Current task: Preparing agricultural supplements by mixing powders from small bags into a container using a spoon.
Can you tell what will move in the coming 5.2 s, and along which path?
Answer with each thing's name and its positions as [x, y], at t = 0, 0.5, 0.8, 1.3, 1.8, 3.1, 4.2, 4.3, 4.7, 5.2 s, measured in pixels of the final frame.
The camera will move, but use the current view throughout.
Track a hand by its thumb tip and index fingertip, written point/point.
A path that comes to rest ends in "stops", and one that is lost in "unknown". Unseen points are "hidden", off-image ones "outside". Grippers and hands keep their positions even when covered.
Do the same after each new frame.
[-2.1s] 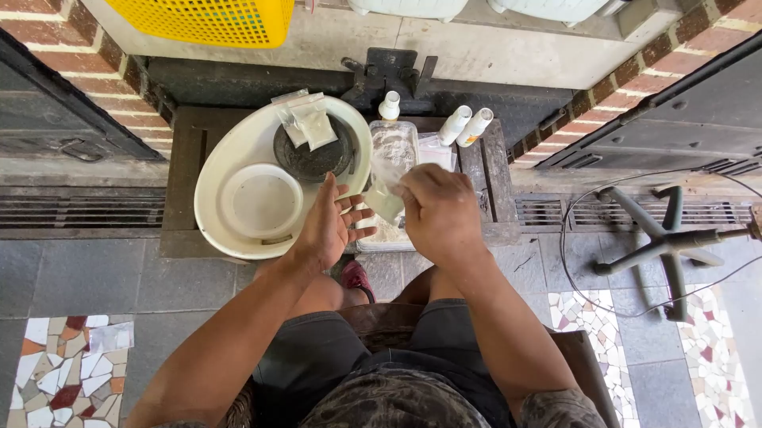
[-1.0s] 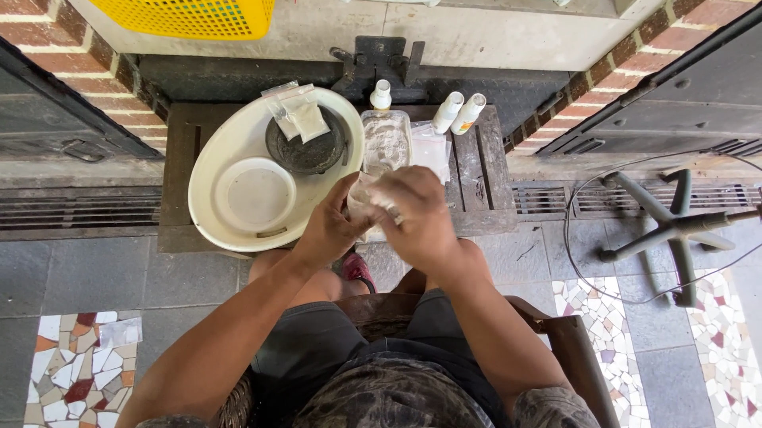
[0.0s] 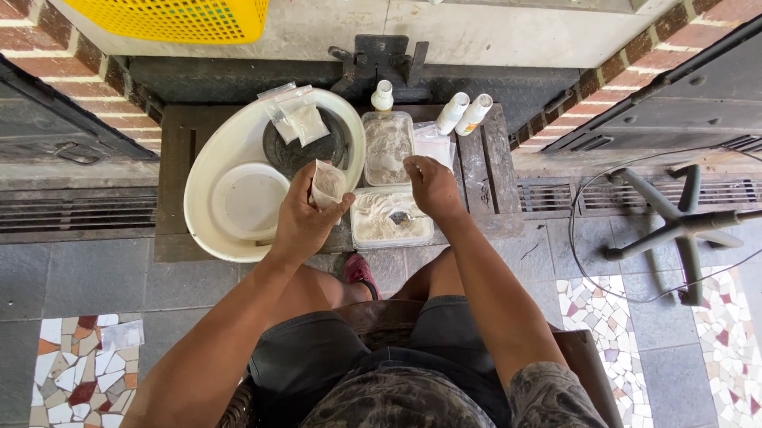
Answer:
small clear zip bag of powder: [327, 185] [330, 186] [331, 187] stops
white plastic spoon: [408, 168] [405, 169] [410, 167] [413, 164] [414, 170] [428, 179] [398, 194] [423, 172] [415, 170] [422, 167]
right hand: [409, 163]/[407, 163] [412, 171]/[407, 172] [421, 167]/[416, 166] [427, 166]/[420, 164] [427, 168]/[421, 167] [474, 187]/[456, 184] [441, 213]/[429, 209] [463, 185]/[448, 180] [430, 171]/[423, 167] [436, 168]/[429, 166]

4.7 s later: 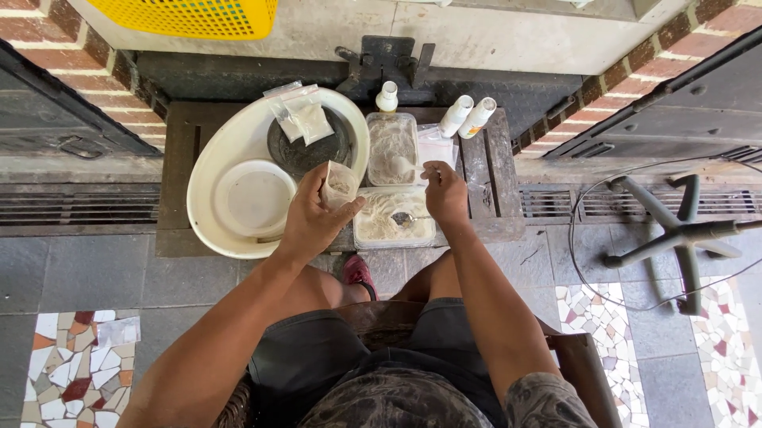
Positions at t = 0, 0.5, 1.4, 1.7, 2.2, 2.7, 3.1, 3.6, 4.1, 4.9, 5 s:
white plastic spoon: [418, 170] [425, 167] [436, 168] [408, 185] [394, 186] [413, 166] [401, 168] [404, 169] [410, 170] [417, 172] [417, 170]
right hand: [433, 171]/[427, 167] [439, 168]/[432, 166] [480, 173]/[464, 170] [460, 184]/[441, 188] [420, 204]/[410, 202] [425, 165]/[419, 165] [404, 167]/[401, 169] [410, 172]/[407, 172] [422, 169]/[411, 169] [431, 166]/[423, 165] [433, 166]/[425, 166]

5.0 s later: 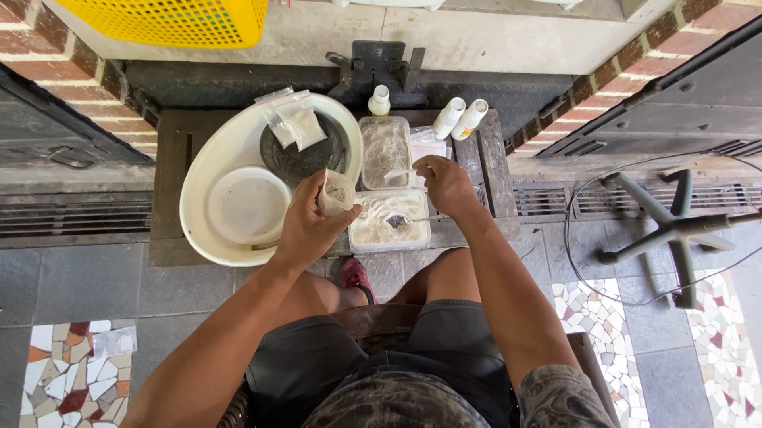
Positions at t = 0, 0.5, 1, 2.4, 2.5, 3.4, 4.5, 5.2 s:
white plastic spoon: [411, 174] [417, 175] [414, 177] [402, 170] [402, 169] [415, 161] [421, 169] [437, 171]
right hand: [426, 169]/[419, 170] [426, 169]/[420, 171] [420, 171]/[417, 175] [413, 164]/[408, 165] [412, 167]/[408, 167] [427, 165]/[421, 163] [431, 166]/[425, 166] [475, 177]/[461, 174]

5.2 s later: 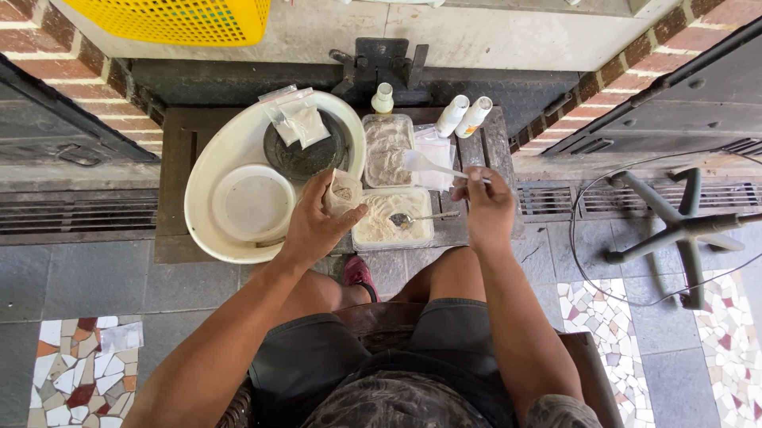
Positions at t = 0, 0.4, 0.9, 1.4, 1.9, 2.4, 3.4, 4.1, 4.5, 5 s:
white plastic spoon: [439, 169] [411, 200] [391, 207] [427, 172] [409, 165] [422, 162] [425, 165] [431, 185] [395, 198] [386, 195]
right hand: [478, 175]/[463, 172] [466, 200]/[450, 203] [409, 214]/[402, 211] [462, 184]/[451, 179] [421, 166]/[416, 163] [439, 164]/[432, 163] [442, 164]/[435, 164] [478, 188]/[461, 189] [435, 198]/[423, 198] [419, 213]/[409, 210]

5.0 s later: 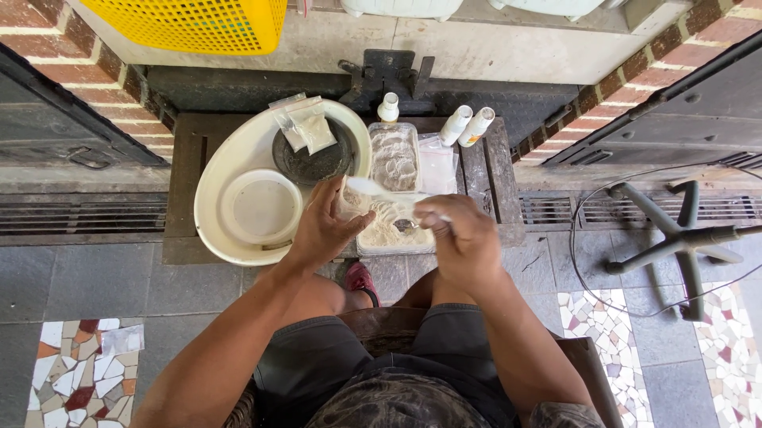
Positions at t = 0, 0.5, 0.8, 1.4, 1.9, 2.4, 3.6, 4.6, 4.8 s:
white plastic spoon: [394, 197] [424, 164] [413, 167] [417, 173] [415, 169] [409, 172] [417, 175] [420, 194] [407, 197]
right hand: [426, 215]/[416, 212] [445, 169]/[438, 165] [428, 168]/[422, 165] [429, 172]/[422, 168] [425, 169]/[419, 167] [416, 171]/[410, 168] [428, 171]/[422, 169] [469, 199]/[453, 199] [449, 202]/[438, 201]

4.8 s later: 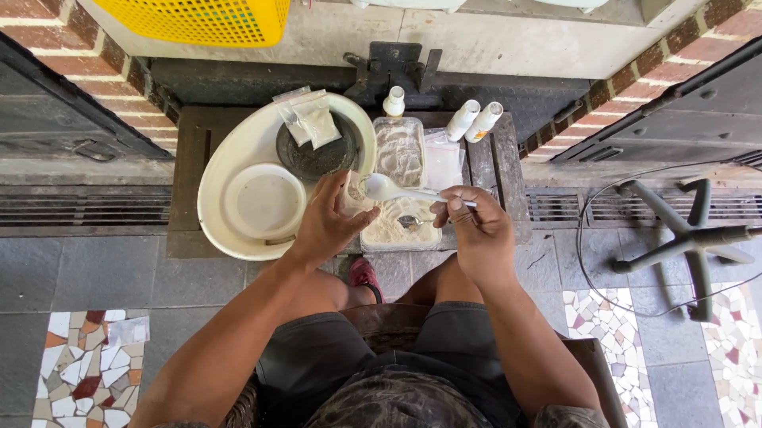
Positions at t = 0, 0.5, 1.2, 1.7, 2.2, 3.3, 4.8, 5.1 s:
white plastic spoon: [411, 194] [390, 207] [422, 165] [409, 165] [409, 167] [428, 167] [416, 167] [422, 163]
right hand: [454, 200]/[442, 198] [409, 222]/[400, 220] [432, 166]/[425, 164] [415, 164]/[410, 162] [417, 168]/[409, 165] [437, 168]/[431, 166] [425, 170]/[420, 167] [433, 165]/[427, 163]

